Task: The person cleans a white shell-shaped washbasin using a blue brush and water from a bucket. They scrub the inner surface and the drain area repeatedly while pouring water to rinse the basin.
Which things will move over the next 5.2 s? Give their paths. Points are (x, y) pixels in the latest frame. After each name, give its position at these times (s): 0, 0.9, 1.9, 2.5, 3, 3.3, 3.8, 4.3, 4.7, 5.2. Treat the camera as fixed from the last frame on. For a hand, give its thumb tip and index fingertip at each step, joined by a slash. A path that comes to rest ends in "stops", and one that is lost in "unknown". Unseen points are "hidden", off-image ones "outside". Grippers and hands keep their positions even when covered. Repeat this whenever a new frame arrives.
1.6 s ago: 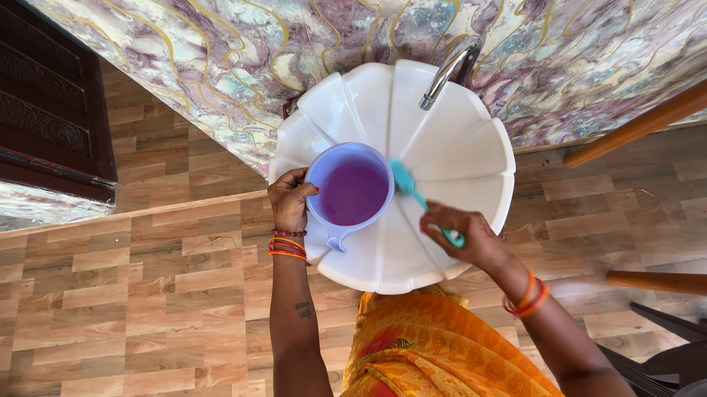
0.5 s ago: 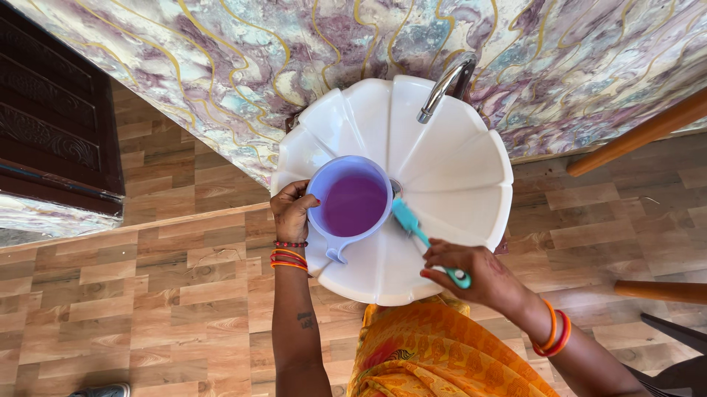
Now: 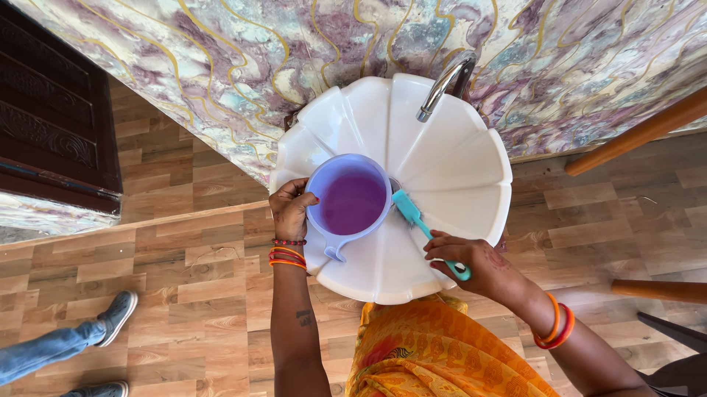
turquoise scrub brush: (426, 232) (410, 188) (412, 168) (423, 179) (440, 180) (434, 243) (428, 253) (432, 251) (435, 235) (434, 222)
right hand: (436, 269)/(431, 257) (421, 224)/(413, 217) (425, 205)/(421, 198) (434, 218)/(432, 210) (446, 217)/(445, 209) (449, 283)/(445, 274) (439, 290)/(439, 282) (445, 289)/(441, 277) (442, 269)/(441, 259) (439, 256)/(438, 249)

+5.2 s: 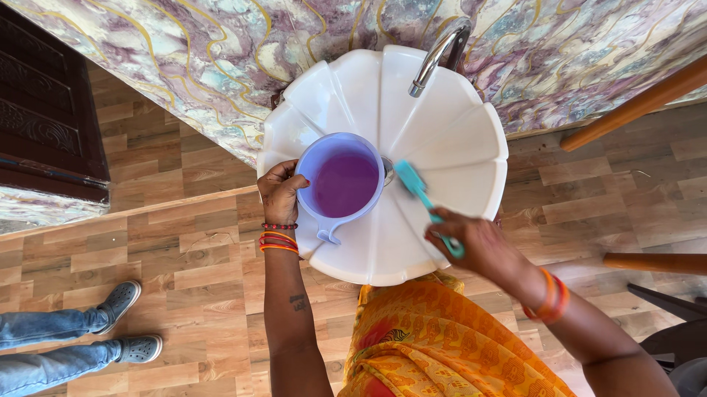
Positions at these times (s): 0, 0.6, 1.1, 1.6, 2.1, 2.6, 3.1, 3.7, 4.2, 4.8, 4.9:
turquoise scrub brush: (428, 205) (438, 214) (440, 180) (431, 169) (423, 196) (430, 204) (424, 220) (419, 193) (431, 210) (435, 214) (424, 199)
right hand: (433, 241)/(432, 234) (440, 250)/(438, 240) (441, 219)/(439, 215) (430, 206)/(430, 202) (429, 228)/(429, 218) (436, 234)/(433, 223) (432, 249)/(429, 240) (427, 225)/(424, 216) (437, 239)/(435, 230) (437, 246)/(437, 236) (428, 231)/(427, 221)

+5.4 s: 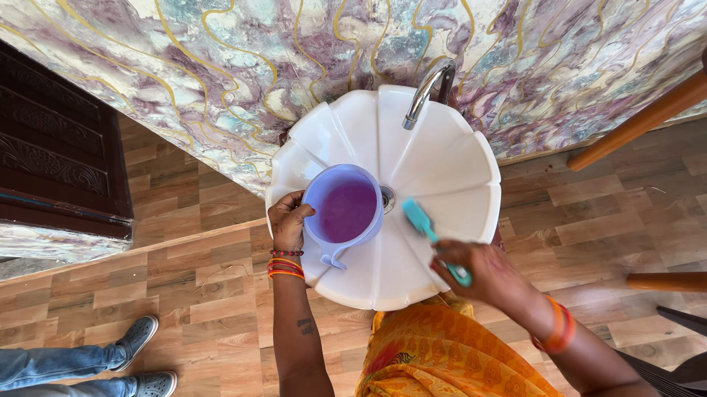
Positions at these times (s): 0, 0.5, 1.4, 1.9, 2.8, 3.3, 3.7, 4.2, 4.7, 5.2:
turquoise scrub brush: (434, 239) (440, 255) (419, 229) (424, 216) (432, 240) (430, 251) (423, 232) (419, 221) (421, 223) (426, 217)
right hand: (436, 270)/(436, 261) (442, 289)/(439, 279) (420, 255)/(417, 245) (426, 243)/(426, 233) (436, 276)/(433, 266) (430, 286)/(430, 283) (423, 263)/(422, 254) (419, 250)/(421, 244) (421, 252)/(423, 246) (428, 249)/(430, 244)

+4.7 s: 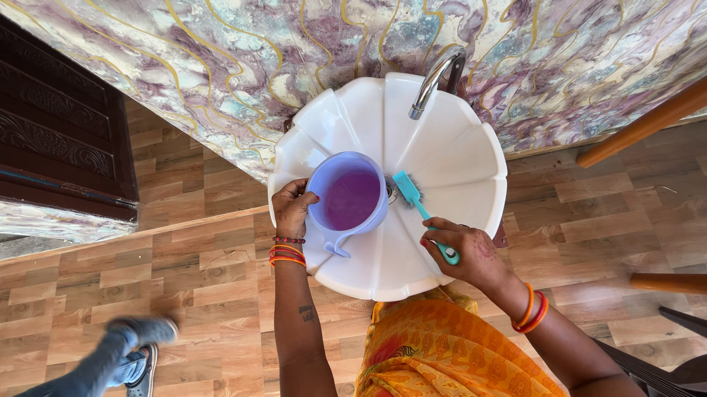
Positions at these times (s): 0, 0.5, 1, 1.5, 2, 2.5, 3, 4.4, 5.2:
lavender plastic mug: (347, 195) (346, 195) (353, 190) (367, 176) (377, 174) (350, 160) (344, 115) (381, 110) (381, 110)
turquoise scrub brush: (425, 216) (431, 210) (424, 198) (428, 200) (429, 210) (422, 209) (425, 210) (416, 215) (402, 237)
left hand: (316, 197)/(314, 181) (318, 194)/(315, 183) (324, 197)/(323, 202) (353, 197)/(353, 205) (344, 172)/(333, 176) (329, 170)/(329, 177) (337, 121)/(338, 136) (430, 241)/(432, 207) (423, 270)/(428, 237)
right hand: (425, 245)/(427, 239) (433, 242)/(435, 237) (423, 231)/(422, 225) (422, 232)/(423, 227) (422, 240)/(424, 234) (418, 241)/(419, 235) (420, 244)/(423, 237) (432, 235)/(436, 205) (415, 269)/(404, 238)

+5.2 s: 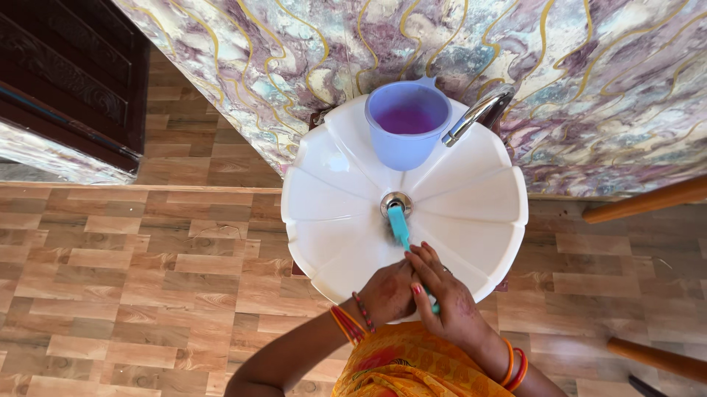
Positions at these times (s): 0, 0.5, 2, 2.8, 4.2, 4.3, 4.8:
turquoise scrub brush: (408, 251) (403, 244) (432, 286) (425, 244) (425, 268) (412, 244) (392, 254)
left hand: (421, 287)/(432, 256) (421, 278)/(427, 249) (446, 308)/(458, 294) (439, 275)/(446, 250) (439, 290)/(444, 277) (423, 272)/(434, 250) (398, 273)/(399, 249)
right hand: (418, 285)/(412, 253) (421, 277)/(414, 246) (442, 297)/(427, 278) (420, 270)/(407, 251) (427, 284)/(416, 270) (417, 273)/(408, 257) (432, 301)/(415, 285)

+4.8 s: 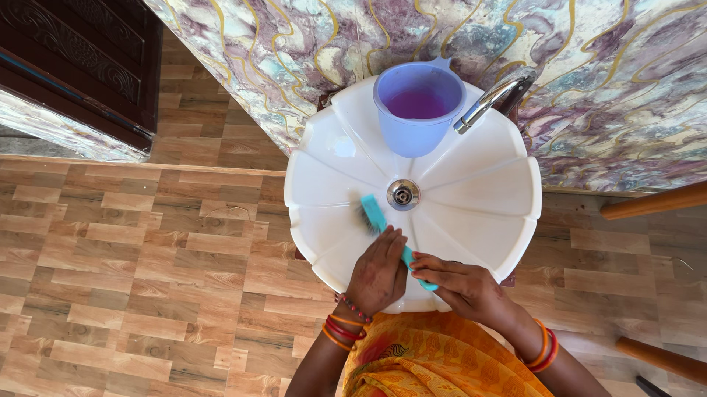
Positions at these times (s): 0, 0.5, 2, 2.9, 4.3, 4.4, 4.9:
turquoise scrub brush: (395, 241) (410, 245) (425, 237) (445, 266) (449, 261) (443, 248) (431, 242)
left hand: (400, 261)/(403, 237) (413, 266)/(415, 237) (421, 274)/(428, 228) (435, 296)/(449, 272) (440, 294)/(452, 256) (440, 282)/(446, 236) (431, 273)/(434, 230)
right hand: (433, 289)/(417, 273) (429, 294)/(425, 278) (430, 297)/(427, 284) (452, 322)/(454, 308) (451, 315)/(451, 303) (439, 301)/(445, 291) (443, 295)/(443, 287)

